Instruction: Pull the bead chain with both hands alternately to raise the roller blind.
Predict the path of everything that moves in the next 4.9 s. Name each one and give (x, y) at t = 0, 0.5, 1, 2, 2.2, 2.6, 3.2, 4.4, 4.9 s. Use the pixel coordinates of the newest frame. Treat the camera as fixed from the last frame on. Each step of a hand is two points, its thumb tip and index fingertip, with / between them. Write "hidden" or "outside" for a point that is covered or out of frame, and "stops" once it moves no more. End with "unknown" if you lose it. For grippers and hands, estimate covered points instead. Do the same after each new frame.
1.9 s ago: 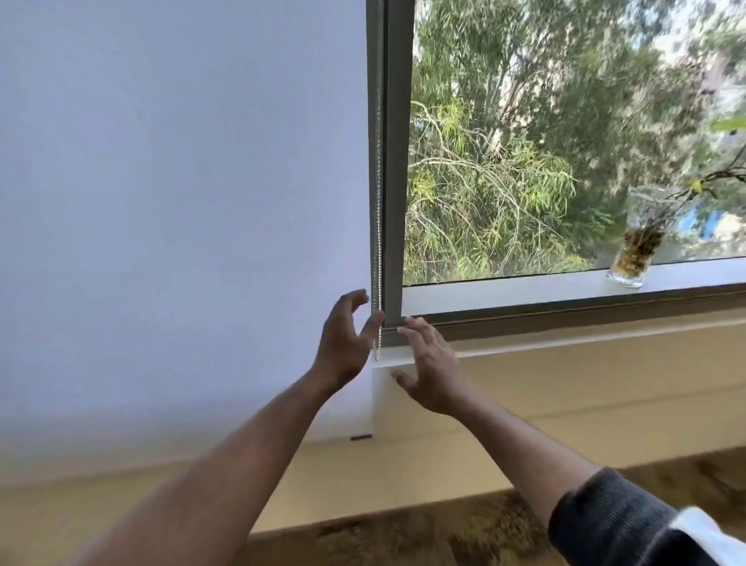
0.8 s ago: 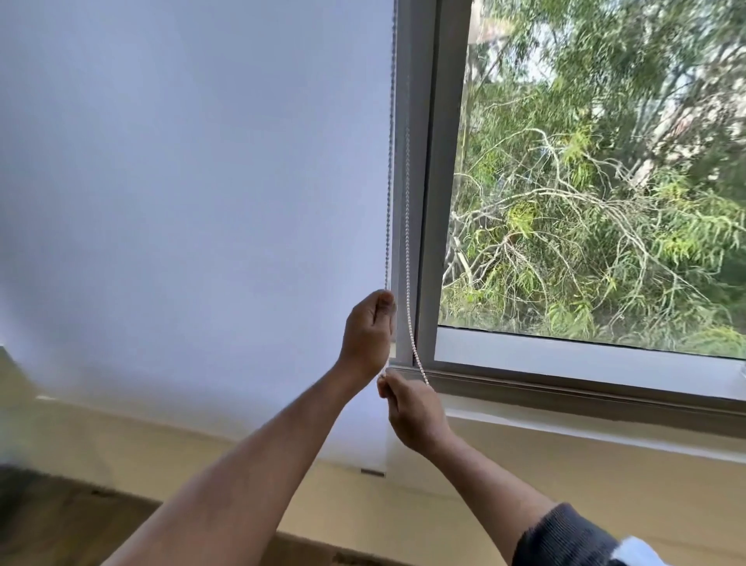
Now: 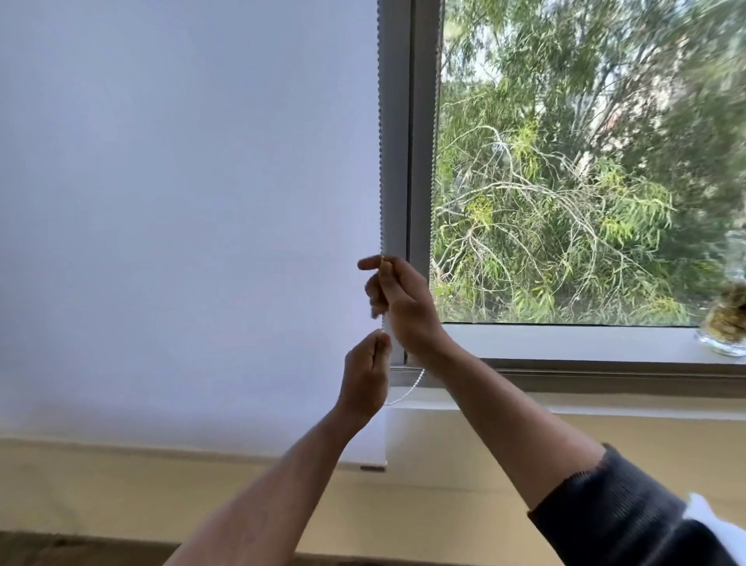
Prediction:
white bead chain: (381, 233) (392, 235) (391, 213) (380, 218) (378, 218) (400, 182) (409, 213) (388, 142) (408, 129)
white roller blind: (192, 228) (196, 224) (188, 219) (181, 190) (169, 184) (157, 161) (139, 122) (100, 32) (79, 1)
left hand: (382, 340)/(385, 361) (366, 301)/(384, 318) (385, 240)/(386, 289) (377, 329)/(390, 345) (356, 278)/(380, 280) (380, 199)/(390, 253) (400, 236)/(398, 289) (384, 77)/(391, 141) (402, 145)/(407, 205)
right hand: (385, 267)/(364, 269) (392, 319)/(385, 325) (393, 366)/(389, 369) (377, 295)/(374, 309) (380, 329)/(372, 336) (386, 339)/(378, 353) (392, 116)/(380, 127) (430, 173)/(402, 178) outside/(392, 2)

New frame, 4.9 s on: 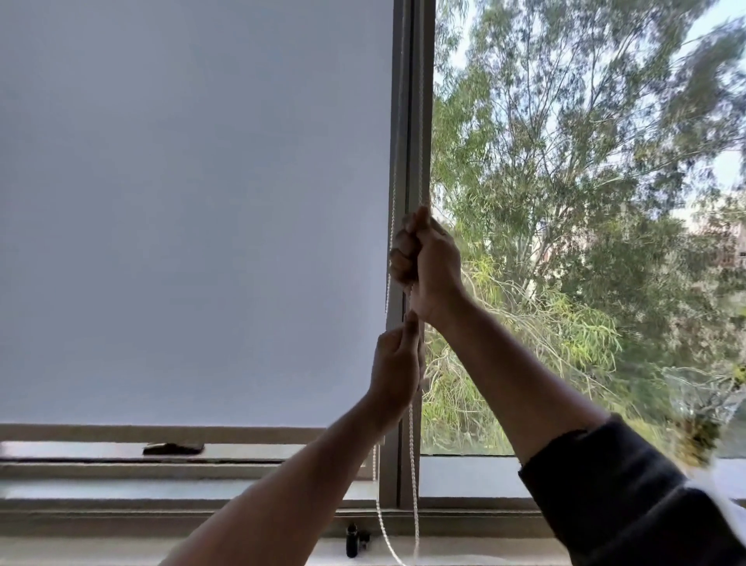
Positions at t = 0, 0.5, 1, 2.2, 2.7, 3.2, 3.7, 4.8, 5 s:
white bead chain: (413, 298) (402, 251) (417, 241) (405, 213) (410, 240) (405, 192) (392, 199) (409, 203) (405, 211)
white roller blind: (194, 216) (176, 172) (181, 153) (186, 111) (187, 87) (174, 72) (170, 35) outside outside
left hand: (412, 313)/(419, 361) (370, 176)/(414, 204) (413, 204)/(423, 251) (373, 124)/(421, 156) (405, 138)/(419, 189) (405, 194)/(421, 251) (369, 141)/(402, 181) (412, 217)/(417, 269) (400, 231)/(420, 277)
right hand: (413, 215)/(409, 231) (397, 271)/(396, 299) (412, 304)/(400, 324) (403, 224)/(397, 247) (409, 253)/(389, 257) (404, 108)/(400, 111) (392, 203)/(382, 229) (413, 96)/(396, 89) (412, 127)/(412, 127)

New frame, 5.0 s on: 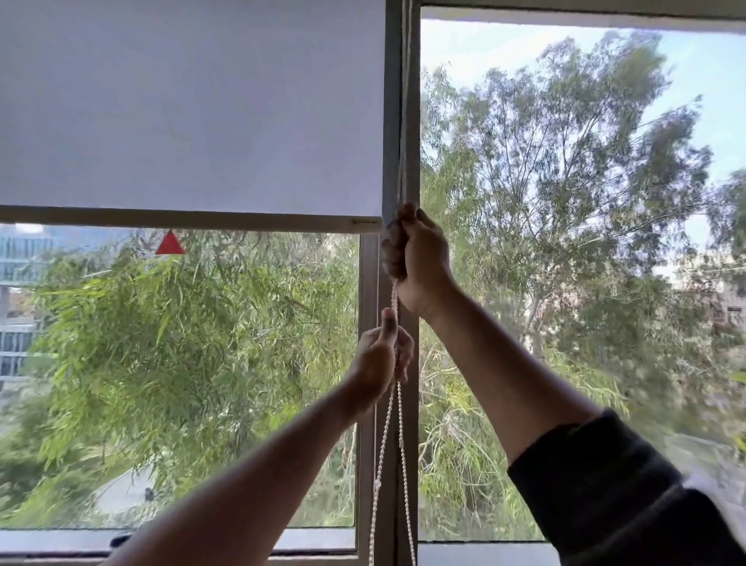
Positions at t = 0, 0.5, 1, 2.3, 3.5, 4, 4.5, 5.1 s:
white bead chain: (395, 292) (403, 275) (393, 267) (384, 243) (378, 201) (379, 215) (386, 176) (401, 142)
white roller blind: (192, 111) (189, 82) (158, 43) outside outside outside outside outside
left hand: (391, 309)/(411, 353) (380, 193)/(413, 218) (392, 224)/(405, 274) (387, 149)/(391, 179) (343, 148)/(381, 180) (380, 125)/(380, 155) (392, 203)/(394, 235) (353, 101)/(390, 142)
right hand: (400, 219)/(400, 221) (380, 297)/(376, 312) (401, 284)/(387, 290) (370, 283)/(371, 300) (374, 192)/(359, 192) (381, 254)/(370, 263) (399, 105)/(371, 110) (398, 150)/(383, 157)

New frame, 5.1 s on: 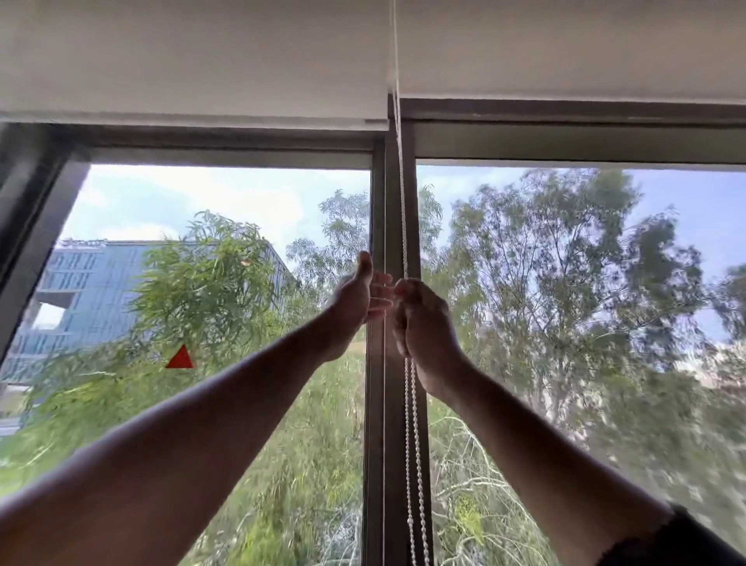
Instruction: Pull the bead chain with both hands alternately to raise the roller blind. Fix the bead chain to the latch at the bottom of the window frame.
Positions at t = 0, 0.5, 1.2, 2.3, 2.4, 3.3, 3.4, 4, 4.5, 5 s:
white bead chain: (406, 286) (393, 301) (400, 297) (393, 548) outside outside outside outside outside outside
white roller blind: (195, 63) (199, 46) (177, 38) hidden hidden hidden hidden hidden hidden hidden
left hand: (364, 253)/(396, 284) (386, 241)/(398, 238) (399, 299)/(402, 326) outside outside outside outside outside outside outside
right hand: (403, 291)/(391, 299) (396, 338)/(382, 347) (397, 252)/(384, 240) outside outside outside outside outside outside outside

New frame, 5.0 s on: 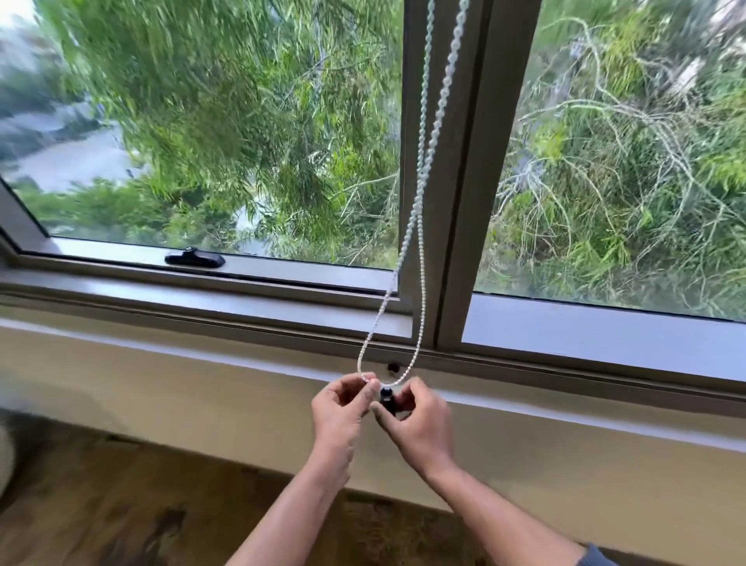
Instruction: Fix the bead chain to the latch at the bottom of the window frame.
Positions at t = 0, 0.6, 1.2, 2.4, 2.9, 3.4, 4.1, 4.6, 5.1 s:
white bead chain: (416, 222) (337, 286) (450, 246) (383, 265) (396, 251) (390, 252) (443, 250) (479, 250) (455, 214)
black chain weight: (388, 400) (396, 410) (371, 419) (341, 397) (340, 394) (347, 392) (382, 391) (397, 387) (392, 383)
small clear plastic clip: (394, 369) (394, 369) (394, 369) hidden (393, 359) (400, 377) (407, 380) (410, 374) (402, 375)
left hand: (378, 386)/(373, 380) (385, 400)/(379, 406) (364, 389)/(387, 411) (334, 382)/(352, 387) (335, 379)/(354, 384) (343, 378)/(361, 383) (384, 376)/(399, 380) (397, 380)/(410, 373) (401, 392)/(409, 373)
right hand: (372, 402)/(400, 407) (377, 410)/(406, 417) (385, 392)/(388, 397) (401, 387)/(379, 371) (417, 397)/(402, 388) (401, 383)/(398, 375) (397, 394)/(415, 369) (412, 385)/(406, 349) (410, 381)/(401, 358)

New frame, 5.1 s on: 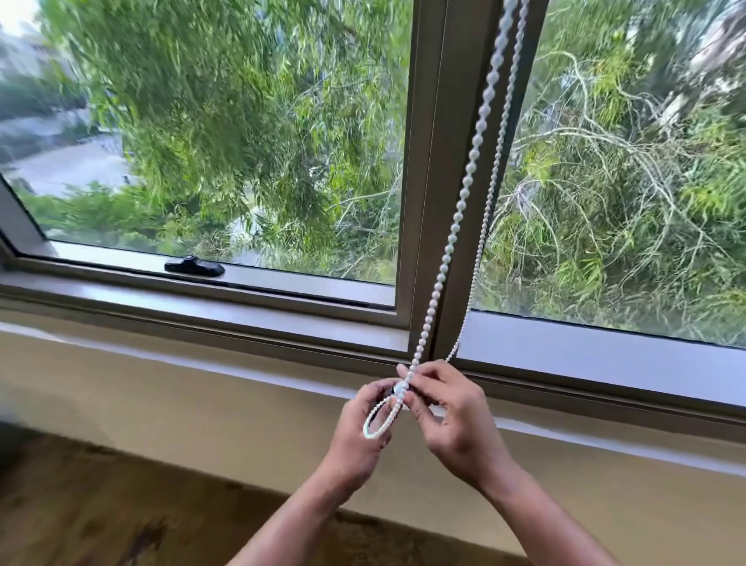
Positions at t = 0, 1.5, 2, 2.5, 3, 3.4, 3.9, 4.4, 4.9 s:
white bead chain: (455, 233) (316, 256) (330, 252) (345, 257) (423, 236) (456, 229) (420, 213) (429, 211) (434, 208)
black chain weight: (390, 396) (385, 388) (398, 393) (400, 392) (393, 387) (397, 394) (395, 398) (400, 403) (405, 402)
small clear plastic clip: (401, 387) (400, 371) (397, 365) (399, 363) (393, 373) (396, 385) (395, 392) (403, 389) (407, 389)
left hand: (399, 404)/(406, 386) (395, 383)/(394, 381) (397, 382)/(403, 375) (404, 386)/(397, 377) (405, 398)/(385, 386) (408, 409)/(392, 394) (400, 411)/(395, 398) (399, 383)/(408, 386) (404, 384)/(418, 386)
right hand: (408, 394)/(400, 371) (417, 375)/(401, 356) (405, 366)/(395, 351) (405, 365)/(428, 349) (411, 369)/(410, 369) (400, 381)/(402, 389) (402, 391)/(400, 397) (407, 385)/(406, 391) (412, 385)/(410, 390)

